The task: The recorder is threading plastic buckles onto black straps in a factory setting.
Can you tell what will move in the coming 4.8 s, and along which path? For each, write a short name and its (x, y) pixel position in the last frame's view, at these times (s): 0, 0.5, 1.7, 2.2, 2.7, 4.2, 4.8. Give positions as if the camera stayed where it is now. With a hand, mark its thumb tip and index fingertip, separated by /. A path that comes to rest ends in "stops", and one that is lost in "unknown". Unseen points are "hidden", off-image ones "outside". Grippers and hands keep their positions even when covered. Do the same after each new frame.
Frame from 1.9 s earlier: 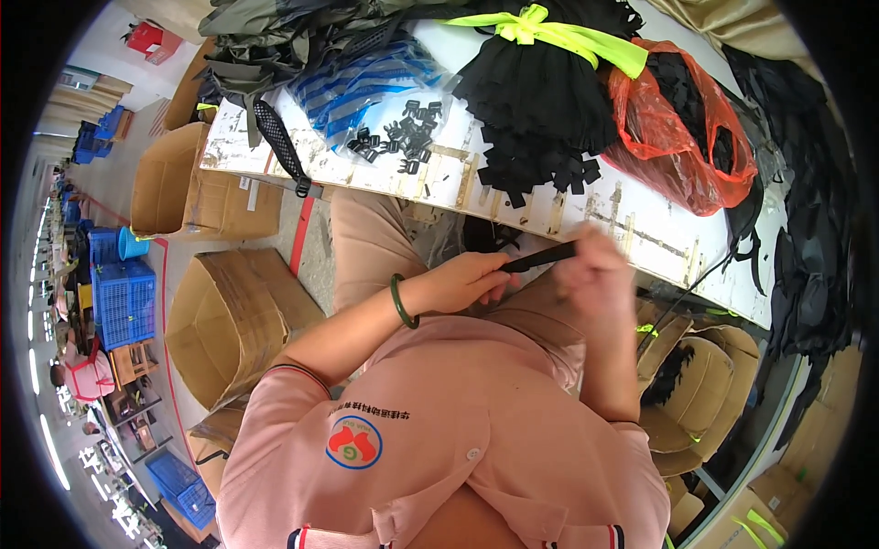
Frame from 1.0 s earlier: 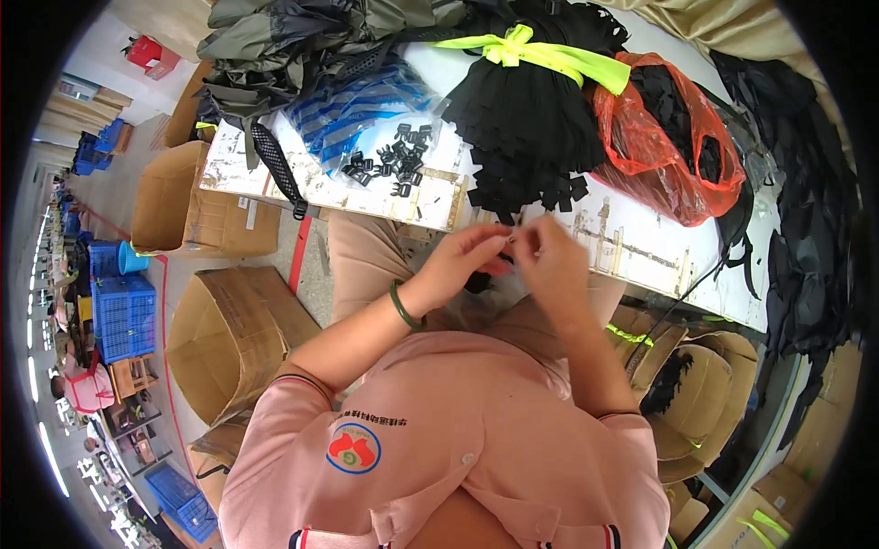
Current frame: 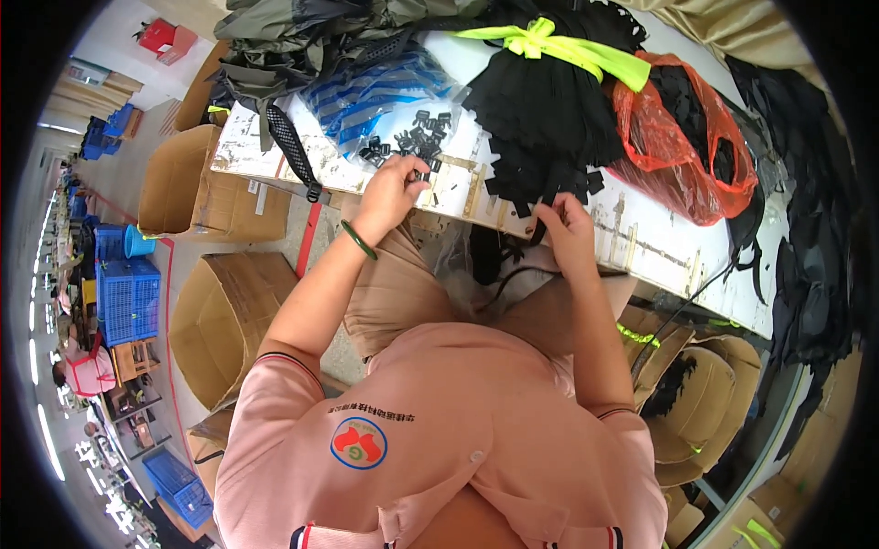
black webbing strap: (537, 237) (537, 240) (505, 283) (518, 310) (497, 305) (496, 306) (474, 308)
black plastic buckle: (418, 174) (418, 181) (496, 258) (471, 252) (494, 259) (492, 264) (491, 289)
left hand: (424, 189)/(423, 174) (427, 191)/(413, 180) (487, 260)/(489, 253) (471, 244)/(472, 246) (483, 265)/(482, 258) (483, 274)/(482, 263) (489, 299)/(491, 289)
right hand: (538, 212)/(546, 214) (557, 211)/(558, 214) (510, 258)/(511, 249) (563, 334)/(570, 336) (494, 273)/(501, 277) (497, 277)/(500, 280) (517, 258)/(520, 262)

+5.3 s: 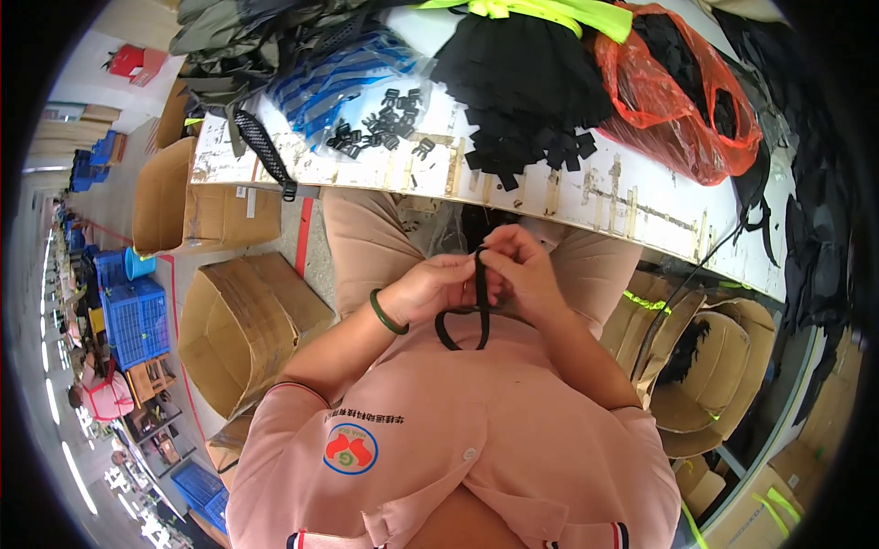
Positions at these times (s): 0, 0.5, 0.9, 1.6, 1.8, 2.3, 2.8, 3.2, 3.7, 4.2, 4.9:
black webbing strap: (481, 313) (414, 293) (385, 295) (383, 281) (382, 283) (381, 293) (381, 284) (383, 278) (384, 278) (385, 278) (399, 286)
left hand: (468, 262)/(488, 270) (422, 247)/(423, 251) (389, 256)/(395, 261) (413, 249)/(425, 251) (406, 248)/(418, 248) (410, 264)/(420, 250) (408, 249)/(421, 248) (409, 242)/(423, 241) unknown
right hand: (493, 251)/(494, 244) (489, 220)/(486, 223) (446, 183)/(444, 186) (283, 130)/(282, 134) (284, 130)/(283, 133) (293, 131)/(292, 134) (299, 131)/(299, 133) (302, 131)/(303, 131) (306, 134)/(306, 133) (305, 134)/(307, 132) (490, 236)/(496, 228)

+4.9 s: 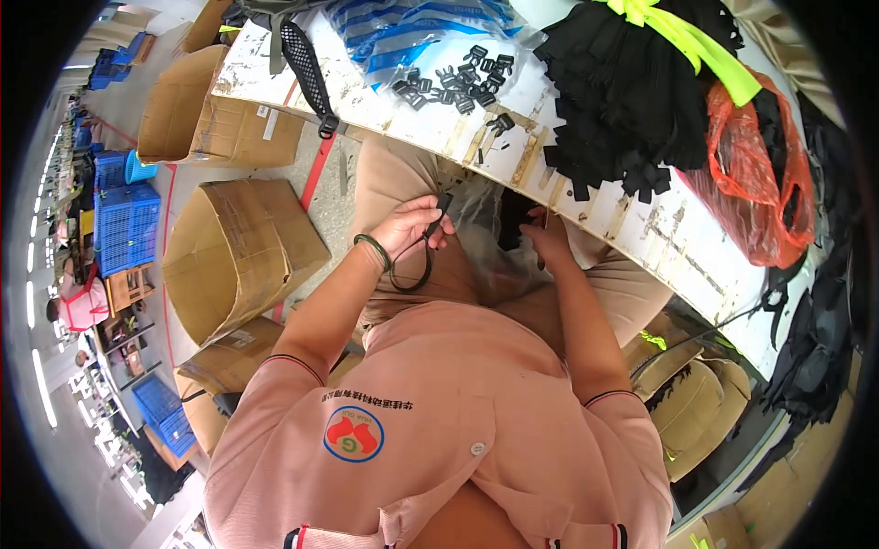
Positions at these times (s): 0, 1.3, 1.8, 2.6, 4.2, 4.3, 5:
black webbing strap: (424, 261) (425, 256) (459, 268) (470, 273) (478, 293) (479, 292) (509, 257)
black webbing strap: (533, 222) (702, 90) (698, 141) stops
left hand: (437, 212)/(438, 215) (442, 214)/(440, 219) (503, 225)/(501, 230) (527, 229)/(532, 248) (534, 257)/(535, 254) (534, 256)/(534, 253) (537, 237)/(536, 233)
right hand: (524, 228)/(531, 221) (748, 44)/(753, 34) (595, 185)/(598, 174) (625, 203)/(623, 198) (551, 261)/(547, 252) (550, 261)/(546, 253) (553, 237)/(551, 227)

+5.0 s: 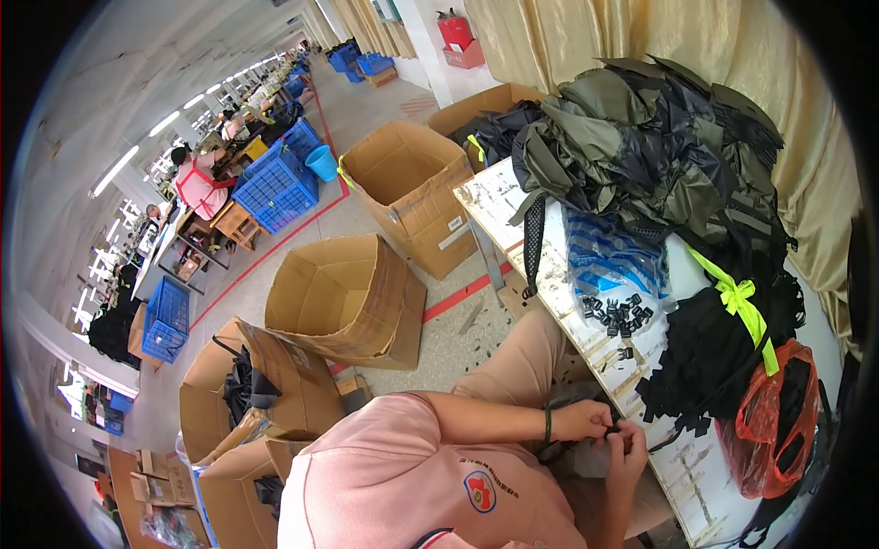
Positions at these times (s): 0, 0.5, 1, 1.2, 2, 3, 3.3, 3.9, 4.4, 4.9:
black webbing strap: (584, 439) (592, 429) (599, 432) (605, 429) (616, 425) (592, 462) (605, 442) (583, 451) (565, 450) (609, 445)
small black fabric tab: (614, 430) (621, 411) (622, 423) (620, 424) (631, 427) hidden hidden hidden hidden hidden
left hand: (608, 435)/(608, 433) (611, 415)/(621, 410) (615, 423)/(622, 416) (610, 422)/(616, 416) (620, 429)/(627, 422) (576, 469)/(583, 461) (602, 450)/(598, 442) (609, 447)/(618, 443) (606, 439)/(606, 433) (602, 453)/(603, 444)
right hand: (620, 437)/(622, 430) (612, 434)/(616, 431) (611, 439)/(620, 434) (617, 437)/(624, 432) (630, 434)/(627, 436) (601, 462)/(613, 457) (613, 453)/(620, 449) (620, 452)/(623, 452) stops

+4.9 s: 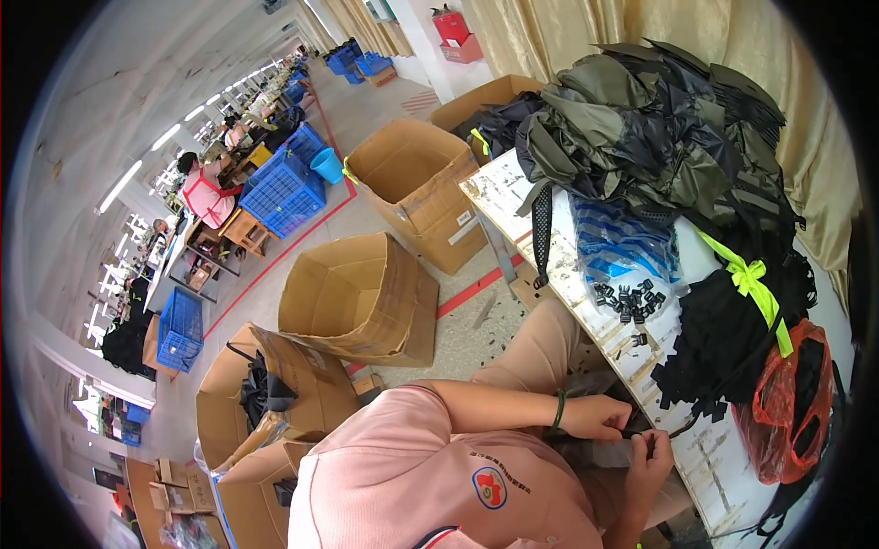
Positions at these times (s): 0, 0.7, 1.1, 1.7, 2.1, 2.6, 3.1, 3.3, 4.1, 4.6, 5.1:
black webbing strap: (733, 376) (733, 376) (715, 406) (683, 447) (639, 446) (629, 444) (633, 440) (632, 442) (622, 449) (628, 444) (627, 430)
black plastic buckle: hidden hidden hidden hidden hidden (648, 307) (638, 388) (648, 413) (644, 417) stops
left hand: (618, 442)/(619, 433) (609, 437)/(624, 419) (658, 440)/(659, 436) (637, 395)/(644, 385) (643, 335)/(654, 311) (643, 315)/(651, 298) (648, 383)/(664, 392) (641, 418)/(656, 415) (634, 421)/(645, 415) (633, 428)/(640, 420) (632, 414)/(630, 414)
right hand: (642, 438)/(645, 443) (711, 440)/(710, 443) (679, 425)/(678, 432) (724, 421)/(725, 413) (658, 428)/(655, 430) (647, 432)/(647, 437) (651, 428)/(651, 432) (653, 429)/(650, 435) (637, 434)/(638, 439) (652, 425)/(652, 426) (633, 449)/(640, 451)

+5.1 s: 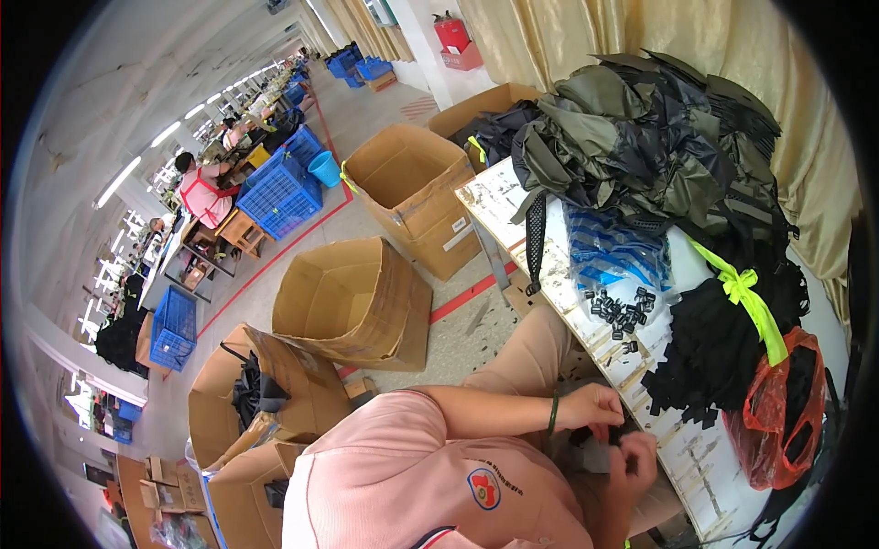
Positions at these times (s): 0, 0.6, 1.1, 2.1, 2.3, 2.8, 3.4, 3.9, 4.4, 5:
black webbing strap: (617, 435) (607, 454) (602, 457) (610, 449) (611, 448) (615, 450) (576, 440) (581, 441) (564, 439) (548, 446)
small black fabric tab: hidden hidden hidden hidden hidden hidden (716, 413) (715, 418) (715, 434) (615, 440)
left hand: (621, 419)/(620, 419) (631, 428)/(633, 420) (624, 430)/(626, 422) (605, 463)/(610, 455) (602, 461)/(607, 454) (625, 427)/(628, 433) (615, 436)/(621, 441) (622, 436)/(616, 449) (618, 430)/(613, 437) (608, 445)/(607, 443)
right hand: (622, 453)/(629, 455) (626, 439)/(631, 443) (623, 438)/(623, 444) (650, 432)/(648, 433) (643, 433)/(642, 438) (663, 429)/(665, 428) (632, 441)/(633, 431) (710, 425)/(719, 424) (710, 435)/(714, 437) (629, 451)/(631, 444)

